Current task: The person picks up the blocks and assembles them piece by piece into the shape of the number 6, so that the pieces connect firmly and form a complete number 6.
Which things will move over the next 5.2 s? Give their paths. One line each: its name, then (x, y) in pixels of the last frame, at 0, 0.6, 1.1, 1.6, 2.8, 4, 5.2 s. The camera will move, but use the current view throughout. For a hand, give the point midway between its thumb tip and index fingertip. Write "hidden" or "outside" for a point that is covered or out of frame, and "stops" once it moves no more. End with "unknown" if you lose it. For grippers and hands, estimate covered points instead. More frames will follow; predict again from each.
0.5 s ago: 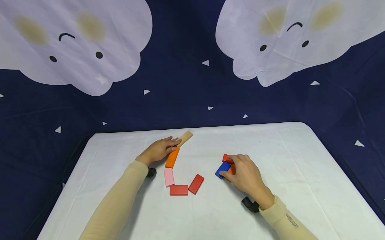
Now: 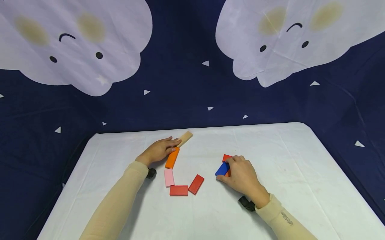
blue block: (223, 169) (222, 170) (222, 170) (219, 167) (208, 161) (204, 164) (204, 167)
right hand: (223, 171) (220, 172) (220, 171) (217, 168) (206, 162) (201, 165) (203, 167)

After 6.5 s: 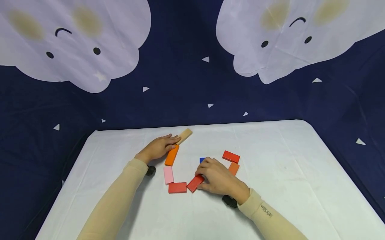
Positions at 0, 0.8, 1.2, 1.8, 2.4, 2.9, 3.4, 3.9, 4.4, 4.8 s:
blue block: (203, 161) (204, 167) stops
dull orange block: (233, 169) (233, 169) (233, 170) (232, 171) (231, 171) (231, 172) (232, 174) (229, 171) (217, 163) (210, 157)
right hand: (197, 182) (204, 169) (207, 168) (228, 168) (231, 172) (232, 173) (230, 174) (227, 171) (215, 163) (209, 158)

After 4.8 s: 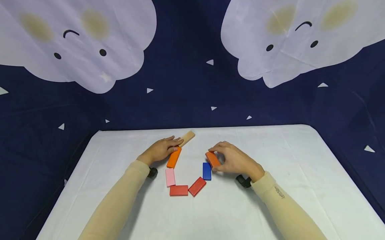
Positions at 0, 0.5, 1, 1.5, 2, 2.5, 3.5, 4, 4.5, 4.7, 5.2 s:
dull orange block: (213, 160) (207, 157) (203, 154) (201, 153) (200, 155) stops
right hand: (211, 161) (205, 158) (201, 155) (199, 154) (198, 156) (199, 157) (199, 155) (215, 150) (232, 155) (234, 157) (236, 161)

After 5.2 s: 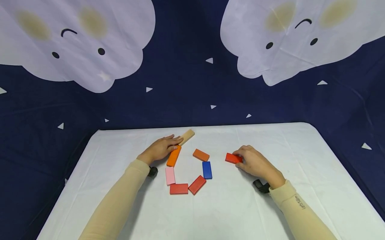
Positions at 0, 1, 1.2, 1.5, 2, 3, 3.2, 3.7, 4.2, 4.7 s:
bright red block: (233, 159) (234, 159) (234, 158) (230, 156) (220, 154) (194, 157) (190, 159) (184, 162) (180, 163) (180, 163)
right hand: (236, 160) (235, 160) (234, 159) (231, 157) (220, 155) (194, 159) (190, 160) (184, 163) stops

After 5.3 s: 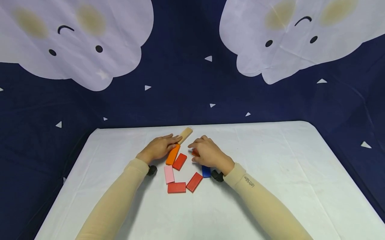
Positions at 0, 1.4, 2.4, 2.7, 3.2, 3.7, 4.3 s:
right hand: (190, 155) (198, 153) (194, 166) (194, 180) (204, 171) (207, 170) unknown

